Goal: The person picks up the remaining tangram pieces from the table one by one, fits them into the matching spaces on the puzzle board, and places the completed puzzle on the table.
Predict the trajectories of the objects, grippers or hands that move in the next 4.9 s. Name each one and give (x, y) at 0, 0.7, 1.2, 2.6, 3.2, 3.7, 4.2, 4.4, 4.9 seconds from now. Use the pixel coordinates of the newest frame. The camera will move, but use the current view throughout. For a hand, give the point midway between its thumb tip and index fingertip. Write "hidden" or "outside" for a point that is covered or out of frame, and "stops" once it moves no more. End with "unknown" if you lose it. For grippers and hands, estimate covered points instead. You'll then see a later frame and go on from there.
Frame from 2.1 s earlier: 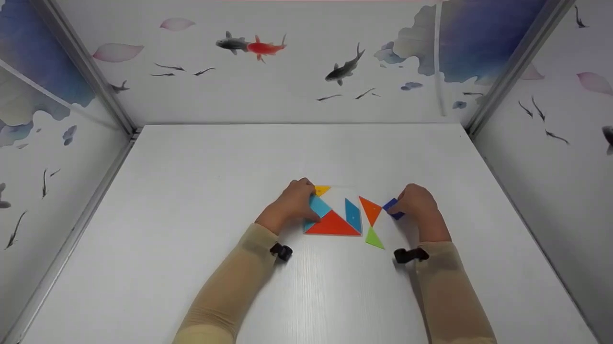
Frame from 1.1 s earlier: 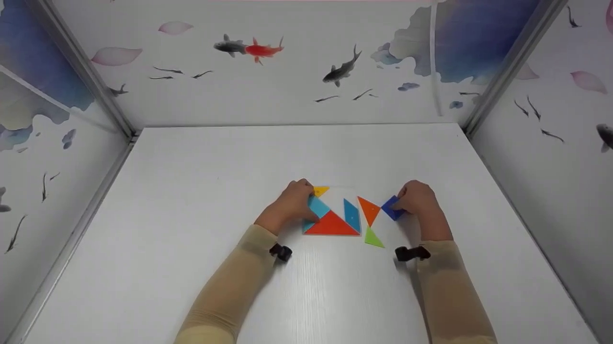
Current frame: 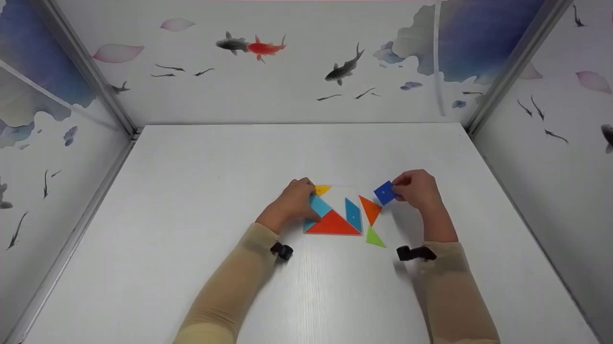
dark blue square tangram piece: (386, 193) (365, 192) (354, 191) (340, 193) (334, 196) stops
right hand: (396, 187) (377, 188) (367, 188) (352, 187) (347, 189) (342, 194) stops

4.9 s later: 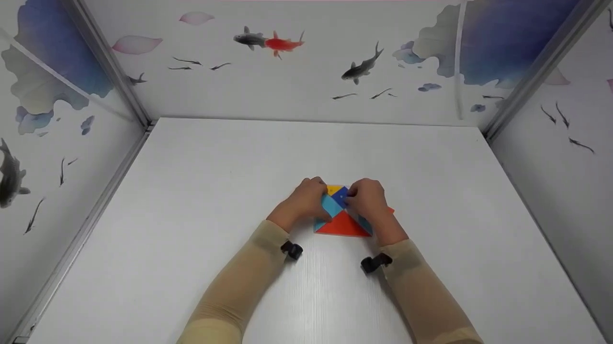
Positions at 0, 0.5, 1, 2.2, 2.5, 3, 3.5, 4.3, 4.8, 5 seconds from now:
right hand: (350, 197) (350, 197) (349, 200) (347, 200) (348, 200) (349, 201) (352, 195) (378, 194) stops

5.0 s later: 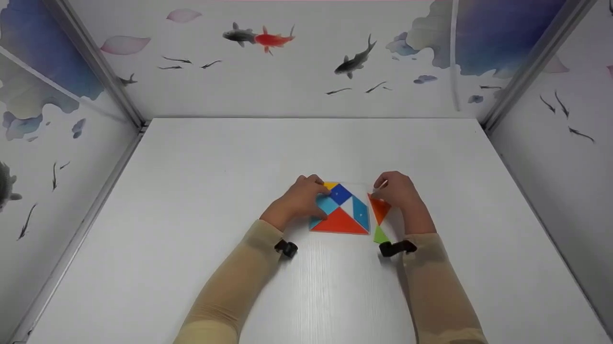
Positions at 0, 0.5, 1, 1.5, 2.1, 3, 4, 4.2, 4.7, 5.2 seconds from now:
right hand: (377, 193) (376, 194) (373, 200) (376, 208) (384, 226) (385, 234) (384, 232) (387, 232) (391, 230) (382, 224)

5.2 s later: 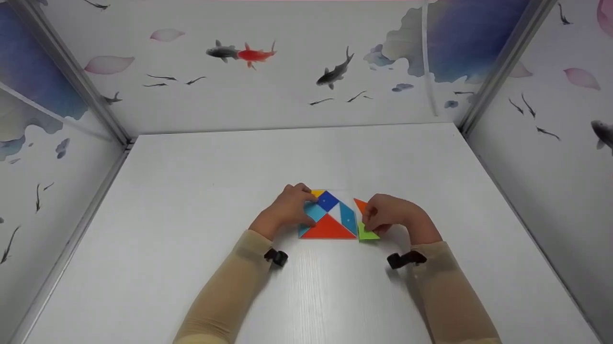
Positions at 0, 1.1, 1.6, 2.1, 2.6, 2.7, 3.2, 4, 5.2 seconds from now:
small green triangle tangram piece: (366, 233) (354, 210) (345, 206) (341, 209) (338, 210) stops
right hand: (370, 228) (359, 207) (352, 204) (348, 207) stops

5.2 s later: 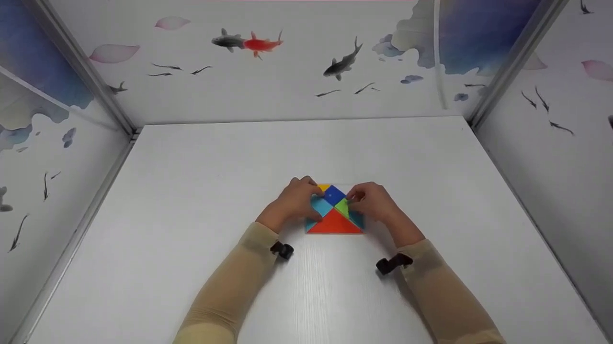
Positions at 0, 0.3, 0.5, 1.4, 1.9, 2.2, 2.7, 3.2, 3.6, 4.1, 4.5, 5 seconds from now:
medium orange triangle tangram piece: (373, 208) (373, 208) (373, 208) (371, 203) (372, 203) (372, 203) (373, 202) (373, 195) (369, 190) (360, 191) (356, 193) (355, 193)
right hand: (353, 204) (373, 200) (380, 201) (379, 207) (379, 207) (378, 206) (380, 198) (381, 188) (376, 185) (367, 184) (363, 186) (361, 187)

